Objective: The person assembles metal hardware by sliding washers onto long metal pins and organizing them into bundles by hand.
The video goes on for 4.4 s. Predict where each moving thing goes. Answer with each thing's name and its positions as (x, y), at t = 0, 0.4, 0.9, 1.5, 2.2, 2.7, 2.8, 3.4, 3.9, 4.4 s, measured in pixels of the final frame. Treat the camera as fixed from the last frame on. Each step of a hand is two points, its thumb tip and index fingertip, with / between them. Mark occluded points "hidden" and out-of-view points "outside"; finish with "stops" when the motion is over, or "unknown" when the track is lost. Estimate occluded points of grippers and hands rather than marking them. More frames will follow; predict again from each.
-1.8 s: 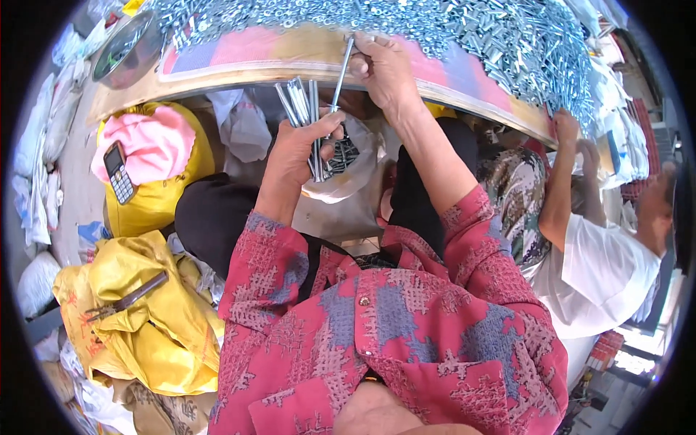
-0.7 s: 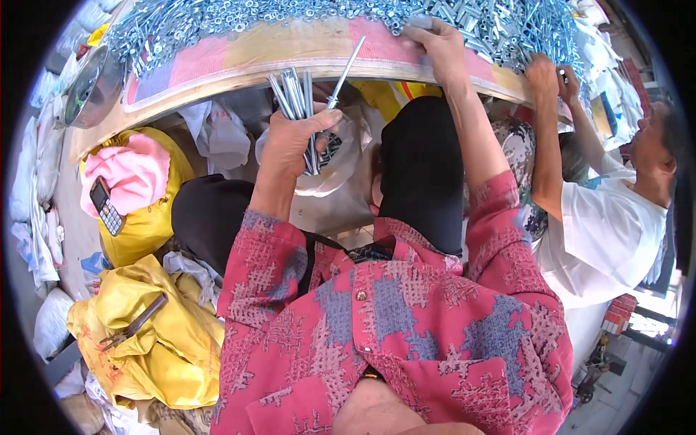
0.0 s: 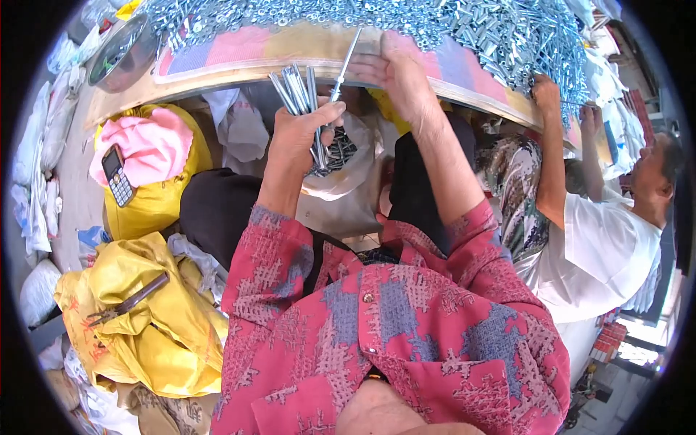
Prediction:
bundle of long metal pins: (302, 102) (266, 100) (288, 98) (266, 112) (318, 123) (347, 129) (347, 128) (342, 123) (327, 125) (265, 121)
long metal pin: (347, 63) (330, 80) (331, 52) (294, 79) hidden hidden hidden hidden hidden hidden
long metal pin: hidden hidden hidden hidden (332, 121) (396, 115) (394, 114) (391, 105) (383, 102) (292, 70)
left hand: (341, 107)/(335, 105) (300, 90)/(298, 92) (311, 92)/(311, 96) (297, 107)/(300, 108) (347, 139)/(351, 136) (373, 145)/(370, 149) (373, 144)/(370, 148) (372, 139)/(372, 141) (360, 137)/(356, 144) (293, 112)/(294, 111)
right hand: (374, 42)/(354, 48) (375, 65)/(322, 74) (345, 71)/(323, 59) (333, 70)/(318, 74) (348, 102)/(336, 107) (454, 83)/(449, 89) (501, 80)/(506, 78) (494, 64)/(497, 65) (411, 62)/(403, 71) (291, 92)/(295, 105)

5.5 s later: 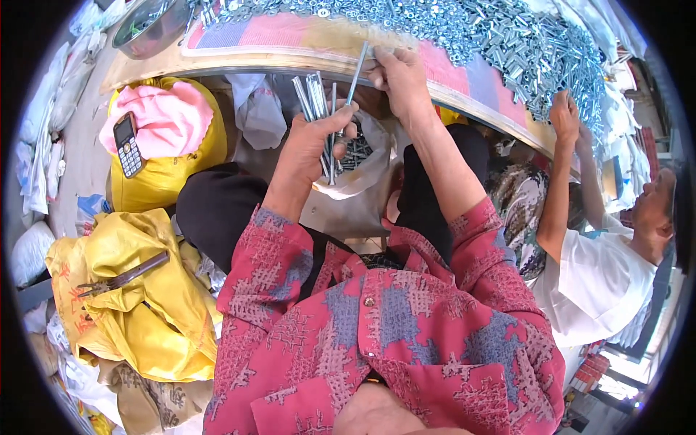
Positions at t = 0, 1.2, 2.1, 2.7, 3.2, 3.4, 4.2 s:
bundle of long metal pins: (319, 109) (340, 109) (353, 110) (344, 112) (324, 104) (315, 102) (285, 89)
long metal pin: (357, 74) (385, 80) (400, 86) (394, 84) (369, 65) (354, 61) (337, 83)
left hand: (349, 110)/(351, 105) (372, 119)/(366, 118) (385, 121)/(381, 119) (377, 126)/(367, 119) (362, 111)/(356, 105) (347, 102)/(342, 101) (332, 97)/(329, 95)
right hand: (376, 47)/(369, 59) (407, 43)/(399, 51) (458, 60)/(470, 64) (419, 57)/(417, 67) (365, 71)/(356, 73) (386, 60)/(338, 74) (376, 82)/(344, 89)

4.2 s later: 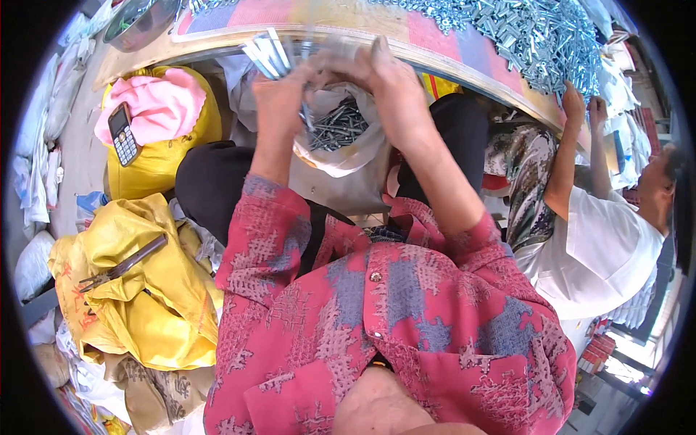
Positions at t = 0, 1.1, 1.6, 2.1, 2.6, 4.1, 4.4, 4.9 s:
bundle of long metal pins: (275, 63) (360, 100) (365, 97) (351, 89) (319, 83) (279, 76) (277, 78) (274, 80)
long metal pin: hidden (403, 90) (410, 82) (397, 70) (364, 50) (303, 38) (302, 41) (298, 42)
left hand: (323, 67)/(319, 65) (383, 115)/(380, 124) (392, 108)/(390, 116) (378, 101)/(376, 110) (352, 87)/(354, 97) (310, 67)/(314, 70) stops
right hand: (364, 46)/(334, 58) (421, 58)/(419, 61) (508, 61)/(509, 62) (444, 30)/(431, 35) (373, 45)/(355, 50) outside outside outside

